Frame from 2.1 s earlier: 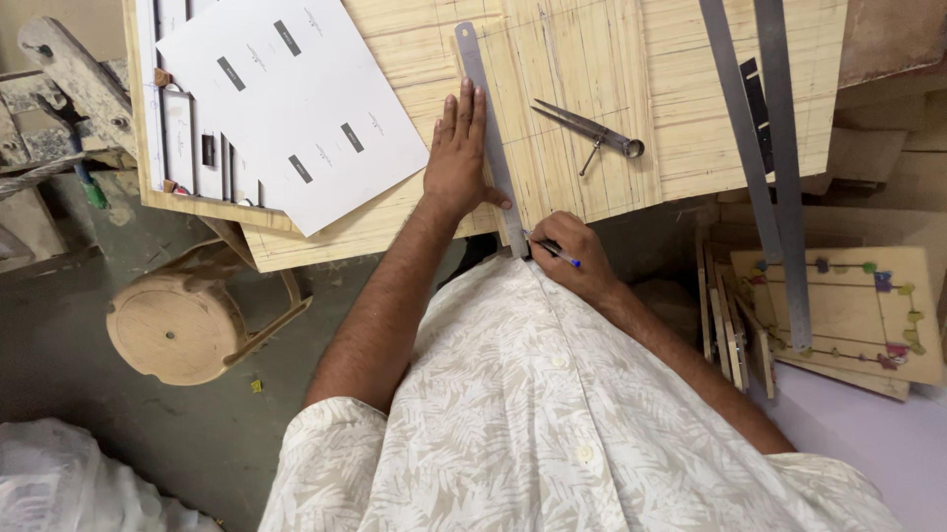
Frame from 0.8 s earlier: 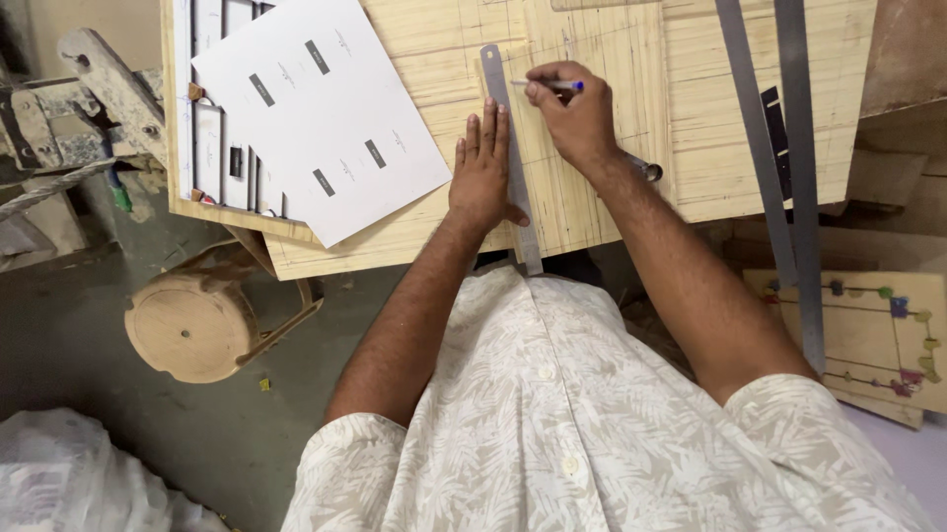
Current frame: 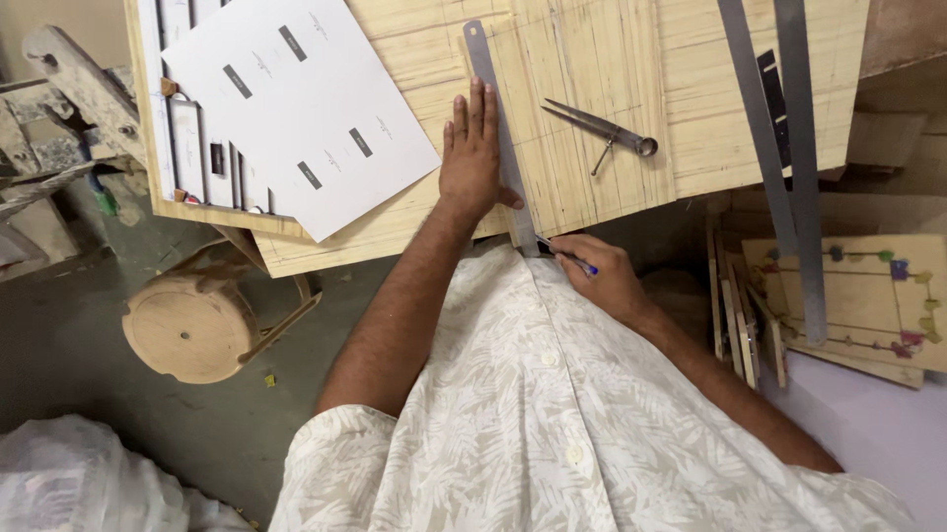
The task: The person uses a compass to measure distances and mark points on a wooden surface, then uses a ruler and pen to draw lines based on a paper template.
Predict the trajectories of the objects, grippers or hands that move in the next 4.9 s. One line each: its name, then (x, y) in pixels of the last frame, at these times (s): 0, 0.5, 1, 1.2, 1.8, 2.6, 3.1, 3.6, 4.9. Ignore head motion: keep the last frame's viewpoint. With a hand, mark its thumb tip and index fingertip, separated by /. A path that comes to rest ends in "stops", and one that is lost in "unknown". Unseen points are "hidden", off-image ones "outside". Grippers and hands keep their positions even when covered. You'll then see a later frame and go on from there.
short steel ruler: (503, 137) (504, 139) (504, 143) (499, 123) (495, 112) stops
blue ballpoint pen: (568, 257) (566, 227) (660, 154) (735, 119) outside (696, 39) (690, 80) (687, 120) (693, 181)
metal divider compass: (607, 130) (607, 130) (633, 115) (719, 78) (709, 83) (697, 89) stops
left hand: (519, 210)/(487, 88) (516, 212)/(488, 90) (523, 205)/(484, 90) (525, 182)/(485, 103) (494, 245)/(460, 232) (467, 286)/(446, 286) (466, 294)/(448, 295) (468, 297)/(449, 297) (472, 292)/(456, 292)
right hand: (559, 258)/(553, 241) (552, 235)/(550, 223) (644, 148)/(653, 129) (697, 128)/(713, 110) outside (652, 37)/(667, 41) (653, 79)/(663, 82) (650, 116)/(661, 122) (654, 177)/(666, 178)

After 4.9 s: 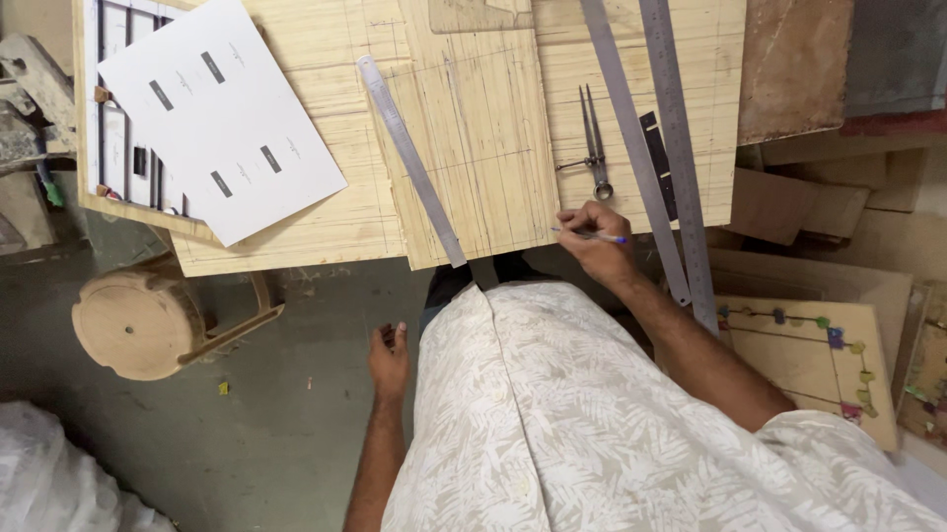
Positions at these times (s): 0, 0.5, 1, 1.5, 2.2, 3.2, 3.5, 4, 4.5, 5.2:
short steel ruler: (413, 160) (413, 160) (390, 185) (393, 195) (700, 47) (667, 53) (658, 59) (619, 83) stops
blue ballpoint pen: (590, 235) (578, 207) (617, 214) (601, 120) (607, 128) stops
metal divider compass: (595, 148) (595, 148) (595, 148) (595, 148) (595, 148) (595, 150) (596, 147) (581, 154) (485, 223) (453, 219)
white printed paper template: (222, 120) (222, 120) (222, 120) (222, 120) (222, 120) (316, 151) (409, 171) (452, 167) (482, 167) (455, 172)
left hand: (402, 326)/(389, 325) (420, 274)/(424, 291) (407, 288)/(417, 293) (449, 291)/(460, 296) (342, 221)/(342, 218) (353, 245)/(359, 249) (389, 256)/(395, 252) (399, 217)/(380, 212) (431, 219)/(393, 191) (469, 233)/(481, 250)
right hand: (561, 228)/(571, 230) (546, 201)/(554, 204) (588, 211)/(590, 203) (591, 156)/(607, 140) (669, 149)/(678, 137) (603, 175)/(623, 166) (602, 175)/(621, 161) (607, 129)/(615, 95) (507, 187)/(499, 158) (504, 215)/(496, 192)

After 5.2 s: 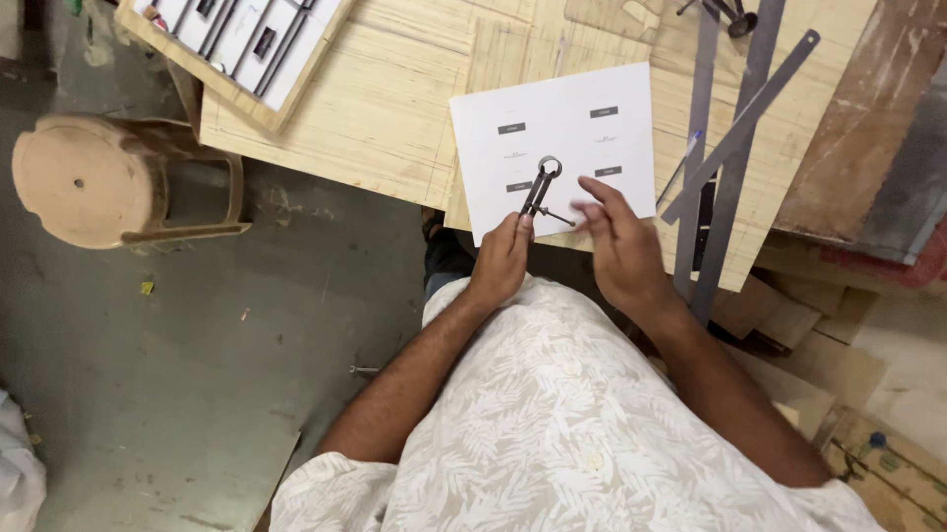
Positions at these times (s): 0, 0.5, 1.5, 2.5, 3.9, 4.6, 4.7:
metal divider compass: (536, 195) (543, 195) (502, 181) (494, 194) (516, 164) stops
left hand: (526, 216)/(527, 237) (533, 218)/(533, 237) (492, 211)/(496, 181) (498, 207)/(504, 177) (514, 165)/(520, 156) stops
right hand: (588, 209)/(579, 186) (577, 216)/(568, 192) (528, 169)/(508, 146) (519, 178)/(504, 162) (524, 162)/(497, 112) stops

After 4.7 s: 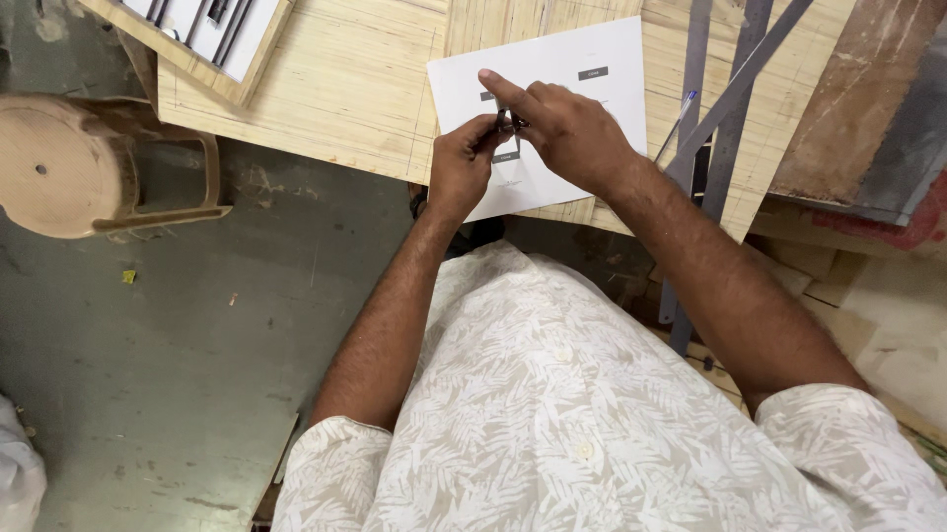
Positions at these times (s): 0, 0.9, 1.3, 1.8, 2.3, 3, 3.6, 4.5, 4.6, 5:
metal divider compass: (506, 124) (524, 156) (538, 124) (511, 141) (511, 143) (494, 141) (638, 105) (554, 188) (550, 186) (558, 189)
left hand: (504, 134)/(509, 122) (514, 160)/(522, 143) (475, 169)/(476, 143) (484, 185)/(491, 147) (475, 177)/(475, 140) (480, 185)/(481, 140) (453, 165)/(446, 141) (550, 228)/(552, 227) (546, 228)/(550, 226) (550, 233)/(548, 234)
right hand: (514, 131)/(487, 75) (534, 155)/(518, 138) (553, 119)/(539, 101) (528, 136)/(513, 119) (522, 141)/(506, 125) (500, 141)/(478, 123) (652, 77)/(655, 34) (560, 181)/(560, 121) (559, 209)/(562, 127) (564, 213)/(571, 134)

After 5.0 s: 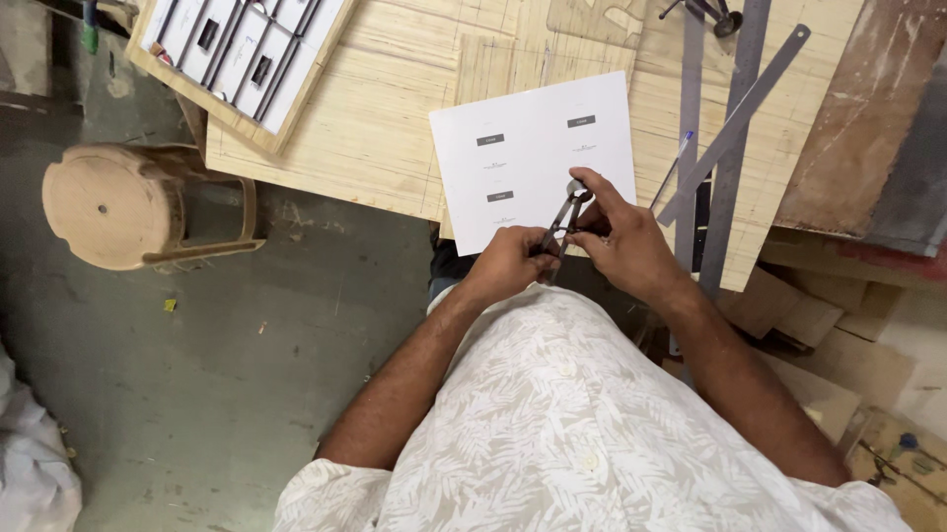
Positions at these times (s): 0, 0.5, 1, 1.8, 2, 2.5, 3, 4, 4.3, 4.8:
metal divider compass: (564, 219) (560, 221) (513, 179) (498, 174) (500, 174) (497, 186) (483, 210) (606, 224) (615, 226) (610, 234)
white printed paper template: (534, 163) (534, 163) (534, 163) (534, 163) (534, 163) (534, 163) (534, 163) (465, 133) (319, 71) outside
plywood board with drawn lines: (539, 64) (539, 64) (539, 64) (539, 64) (539, 64) (539, 64) (539, 64) (539, 64) (539, 64) (543, 119)
left hand: (557, 260)/(556, 261) (553, 262)/(554, 260) (492, 219)/(484, 183) (487, 225)/(486, 178) (487, 226)/(486, 178) (477, 213)/(467, 180) (474, 212)/(463, 179) (386, 176)/(371, 169) (313, 175)/(294, 171) (445, 216)/(438, 210)
right hand: (569, 241)/(572, 168) (567, 241)/(567, 169) (527, 179)/(508, 160) (511, 166)/(493, 154) (512, 166)/(496, 155) (517, 186)/(492, 172) (489, 209)/(467, 206) (603, 194)/(597, 168) (610, 199)/(606, 172) (607, 206)/(605, 192)

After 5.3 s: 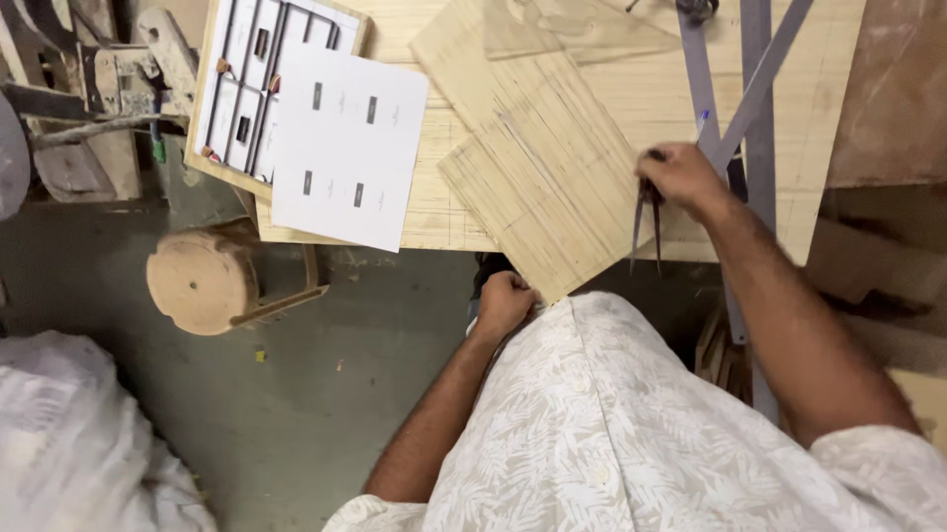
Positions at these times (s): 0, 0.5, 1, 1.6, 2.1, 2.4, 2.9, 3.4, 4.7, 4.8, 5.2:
metal divider compass: (647, 204) (639, 186) (561, 258) (509, 113) (505, 107) (507, 108) (505, 112) (510, 143) (535, 194) (531, 186) (531, 162)
plywood board with drawn lines: (536, 155) (559, 129) (514, 84) (483, 36) stops
left hand: (534, 292)/(526, 293) (564, 275)/(562, 273) (409, 135)/(403, 105) (466, 152)/(491, 129) (464, 152)/(490, 130) (464, 152)/(490, 128) (463, 153)/(490, 130) (462, 151)/(486, 126) (505, 212)/(516, 199) (508, 202)/(521, 197) (510, 175)/(502, 194)
right hand: (639, 166)/(634, 171) (658, 153)/(669, 127) (575, 231)/(583, 219) (517, 119)/(518, 91) (513, 109)/(512, 85) (514, 106)/(512, 86) (512, 110)/(512, 91) (521, 146)/(521, 132) (540, 196)/(554, 167) (546, 183)/(556, 154) (546, 164)/(562, 117)

